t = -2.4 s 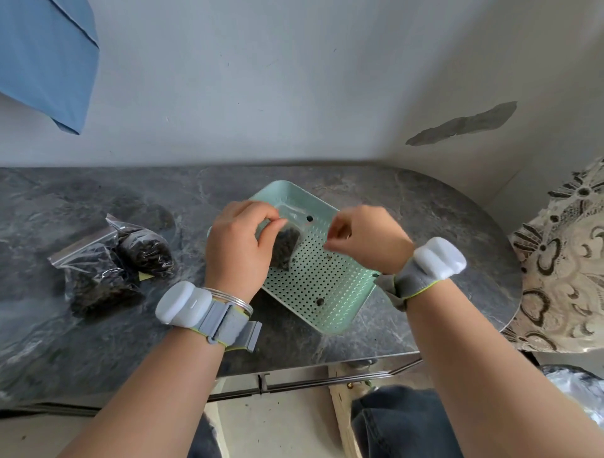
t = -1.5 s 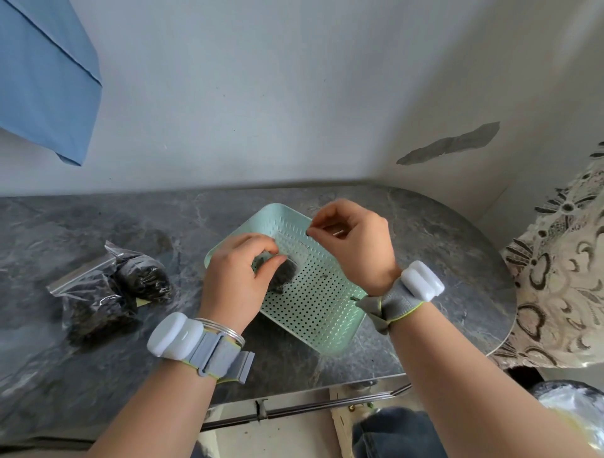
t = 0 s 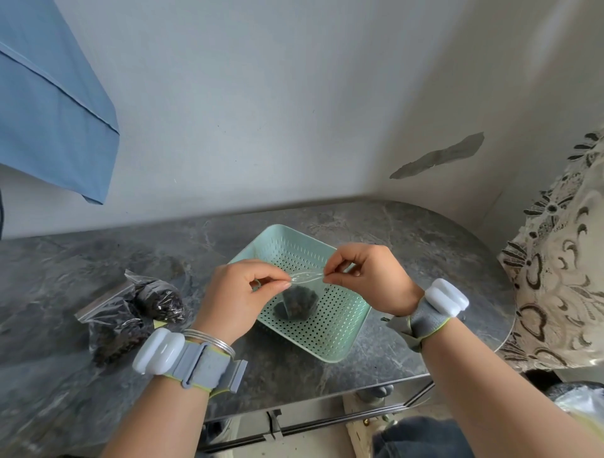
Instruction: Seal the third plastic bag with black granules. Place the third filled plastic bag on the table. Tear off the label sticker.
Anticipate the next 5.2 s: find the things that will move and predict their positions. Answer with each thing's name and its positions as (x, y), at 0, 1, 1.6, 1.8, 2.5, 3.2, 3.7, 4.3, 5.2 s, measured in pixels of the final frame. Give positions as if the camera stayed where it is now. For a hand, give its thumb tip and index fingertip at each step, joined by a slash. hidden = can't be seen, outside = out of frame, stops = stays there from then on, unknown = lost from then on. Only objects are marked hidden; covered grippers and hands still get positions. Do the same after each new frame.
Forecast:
zip bag of black granules: (300, 297) (299, 299) (302, 299) (303, 298) (300, 300) (294, 296) (297, 294) (284, 259) (238, 336)
left hand: (287, 282)/(293, 277) (294, 281)/(295, 277) (288, 276)/(289, 281) (287, 275)/(289, 271) (281, 275)/(285, 276) (284, 275)/(284, 273) (284, 273)/(281, 275) (284, 270)/(281, 268) (174, 336)/(173, 325)
right hand: (323, 279)/(324, 275) (305, 282)/(305, 274) (302, 274)/(302, 270) (305, 271)/(305, 269) (295, 275)/(296, 273) (308, 273)/(309, 270) (310, 265)/(310, 264) (321, 234)/(323, 238) (280, 295)/(268, 270)

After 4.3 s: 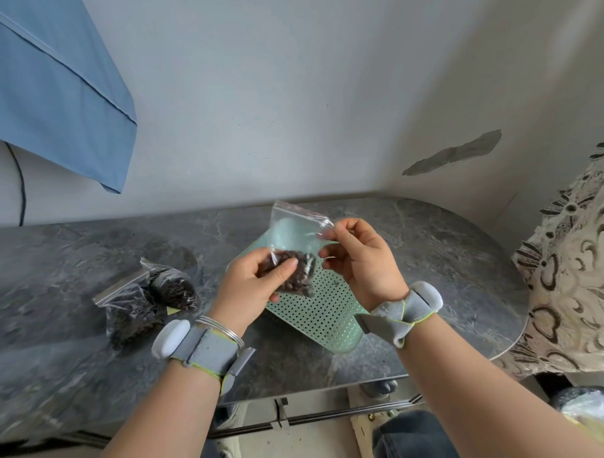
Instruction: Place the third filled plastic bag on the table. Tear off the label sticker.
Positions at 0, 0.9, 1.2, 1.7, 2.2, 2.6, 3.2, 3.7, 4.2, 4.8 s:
zip bag of black granules: (295, 251) (248, 326) (229, 330) (255, 317) (257, 323) (254, 335) (225, 349) stops
label sheet with yellow backing: (173, 311) hidden hidden (212, 346) (234, 382) (224, 362) (246, 314) (234, 318) stops
small blue-bordered white label: hidden hidden hidden hidden hidden (231, 346) (255, 299) (244, 303) (243, 306) (242, 308)
small blue-bordered white label: hidden hidden hidden hidden hidden (223, 363) (248, 314) (236, 318) stops
small blue-bordered white label: hidden hidden hidden hidden hidden (222, 369) (249, 324) (238, 327) stops
left hand: (296, 262)/(293, 260) (187, 323)/(185, 313) (186, 329)/(180, 312) (216, 359)/(209, 346) (227, 421)/(234, 382) (218, 356)/(216, 335) (244, 320)/(243, 313) (234, 315)/(232, 312) stops
right hand: (333, 227)/(335, 231) (291, 286)/(279, 262) (236, 329)/(232, 304) (266, 322)/(260, 293) (282, 325)/(276, 299) (277, 313)/(270, 299) (268, 294)/(259, 289) (251, 317)/(244, 300) (252, 312)/(245, 301) (249, 315)/(243, 306)

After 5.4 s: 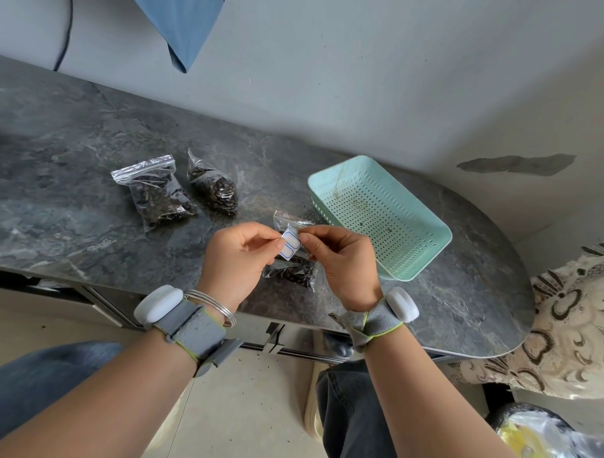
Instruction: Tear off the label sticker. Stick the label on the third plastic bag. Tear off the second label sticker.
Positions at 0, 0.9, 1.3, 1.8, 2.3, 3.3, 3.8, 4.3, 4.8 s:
zip bag of black granules: (292, 264) (292, 264) (292, 264) (297, 244) (298, 247) (325, 248) (304, 244) stops
label sheet with yellow backing: (289, 244) (241, 247) (239, 247) (237, 247) (237, 247) (237, 247) (247, 253) (233, 264) (239, 268)
small blue-bordered white label: (293, 234) (315, 235) (303, 252) (296, 255) (296, 253) hidden hidden (311, 253) (311, 253)
small blue-bordered white label: (290, 243) (238, 248) hidden hidden hidden (239, 249) (236, 256) (233, 263) (238, 268)
small blue-bordered white label: (286, 251) hidden hidden hidden hidden (230, 252) (227, 258) (224, 264) (230, 265)
left hand: (281, 241)/(284, 239) (233, 244)/(223, 239) (284, 255)/(264, 262) (283, 259)/(265, 274) (285, 252)/(264, 275) (313, 237)/(297, 257) (260, 238)/(233, 226) (230, 269)/(202, 260) (230, 268)/(202, 259)
right hand: (299, 237)/(298, 232) (318, 241)/(326, 236) (301, 249)/(314, 249) (293, 249)/(315, 247) (295, 245)/(298, 256) (334, 248)/(334, 247) (266, 276)/(263, 265) (235, 265)/(235, 245) (234, 272)/(244, 253)

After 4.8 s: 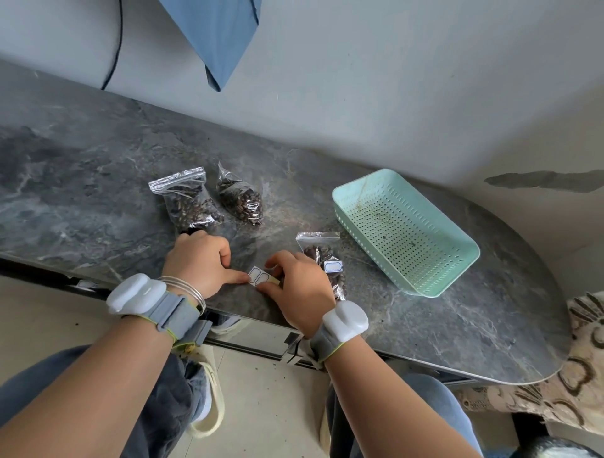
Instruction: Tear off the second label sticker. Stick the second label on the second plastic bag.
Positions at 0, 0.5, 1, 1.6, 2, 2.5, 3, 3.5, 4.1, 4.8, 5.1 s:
zip bag of black granules: (187, 200) (187, 200) (187, 200) (187, 200) (187, 200) (187, 200) (188, 197) (230, 257) (231, 263) stops
label sheet with yellow backing: (262, 278) (260, 286) (291, 235) (288, 236) (286, 240) (286, 269) (267, 277) stops
small blue-bordered white label: (261, 278) (259, 285) (292, 234) (289, 235) (289, 232) (290, 234) (292, 236) (270, 245) (237, 269) stops
small blue-bordered white label: (254, 274) (256, 276) (297, 226) (295, 226) (290, 239) (285, 255) (279, 270) (279, 270) hidden hidden hidden
left hand: (253, 277)/(227, 267) (254, 276)/(230, 268) (279, 249)/(278, 251) (275, 241)/(278, 245) (281, 244)/(283, 244) (281, 265)/(284, 269) (206, 220)/(199, 210) (230, 267)/(231, 269) (221, 242)/(205, 261) (217, 242)/(210, 255) (217, 241)/(209, 254)
right hand: (257, 281)/(266, 263) (261, 284)/(272, 275) (293, 242)/(310, 247) (285, 249)/(289, 232) (292, 240)/(292, 232) (316, 225)/(314, 237) (294, 240)/(294, 231) (271, 251)/(278, 242) (240, 258)/(244, 266) (226, 263)/(255, 257) (234, 256)/(248, 266)

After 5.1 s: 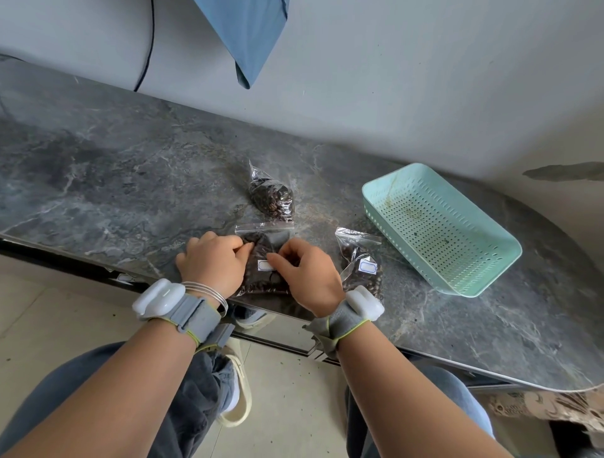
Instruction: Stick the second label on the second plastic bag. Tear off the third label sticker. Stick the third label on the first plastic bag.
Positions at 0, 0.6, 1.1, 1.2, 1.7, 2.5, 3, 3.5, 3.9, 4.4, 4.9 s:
zip bag of black granules: (264, 259) (264, 261) (268, 257) (260, 244) (253, 239) (253, 238) (232, 223) stops
label sheet with yellow backing: (301, 274) (301, 274) (300, 272) (303, 271) (300, 274) (297, 284) (320, 248) (315, 246) (306, 247) (304, 246) (297, 234)
small blue-bordered white label: (266, 265) (269, 266) (259, 255) (257, 253) (248, 243) (248, 241) hidden hidden hidden hidden hidden
small blue-bordered white label: hidden hidden (305, 262) (309, 264) (307, 268) (315, 264) (320, 261) (317, 258) (304, 257) (304, 256) (339, 223)
left hand: (248, 238)/(240, 250) (243, 232)/(234, 244) (277, 258)/(248, 249) (266, 246)/(239, 241) (264, 241)/(238, 234) (264, 241)/(239, 234) (281, 218)/(264, 225) (303, 230)/(303, 235) (298, 223)/(296, 233) (296, 223)/(296, 234) (280, 211)/(283, 224)
right hand: (266, 253)/(279, 263) (285, 242)/(297, 247) (296, 277)/(307, 267) (297, 276)/(309, 255) (287, 279)/(292, 258) (288, 283)/(297, 277) (310, 248)/(324, 236) (313, 245)/(336, 233) (309, 256)/(308, 243) (310, 251)/(309, 244) (341, 223)/(346, 221)

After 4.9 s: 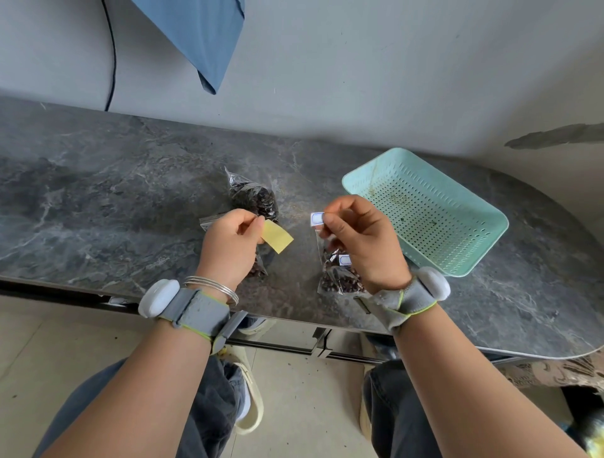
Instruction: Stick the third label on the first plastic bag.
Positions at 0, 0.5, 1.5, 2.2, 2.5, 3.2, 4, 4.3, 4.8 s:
rounded bag of black granules: (253, 196) (253, 196) (253, 196) (253, 196) (253, 196) (287, 210) (307, 260) (301, 261) (300, 259)
label sheet with yellow backing: (277, 236) (304, 227) outside hidden hidden hidden hidden hidden hidden
small blue-bordered white label: (318, 219) hidden hidden outside (396, 240) (335, 245) (320, 253) (301, 262) (302, 264)
left hand: (259, 214)/(264, 227) (284, 212)/(289, 221) (560, 326)/(556, 293) (487, 315)/(501, 290) (301, 214)/(305, 203) (290, 202)/(291, 188) (297, 248)/(275, 268) (281, 243)/(278, 265) (291, 246)/(281, 267)
right hand: (320, 219)/(324, 217) (312, 229)/(315, 239) outside outside (395, 242)/(401, 245) (336, 242)/(341, 244) (321, 250)/(332, 252) (303, 252)/(306, 258) (306, 254)/(309, 259)

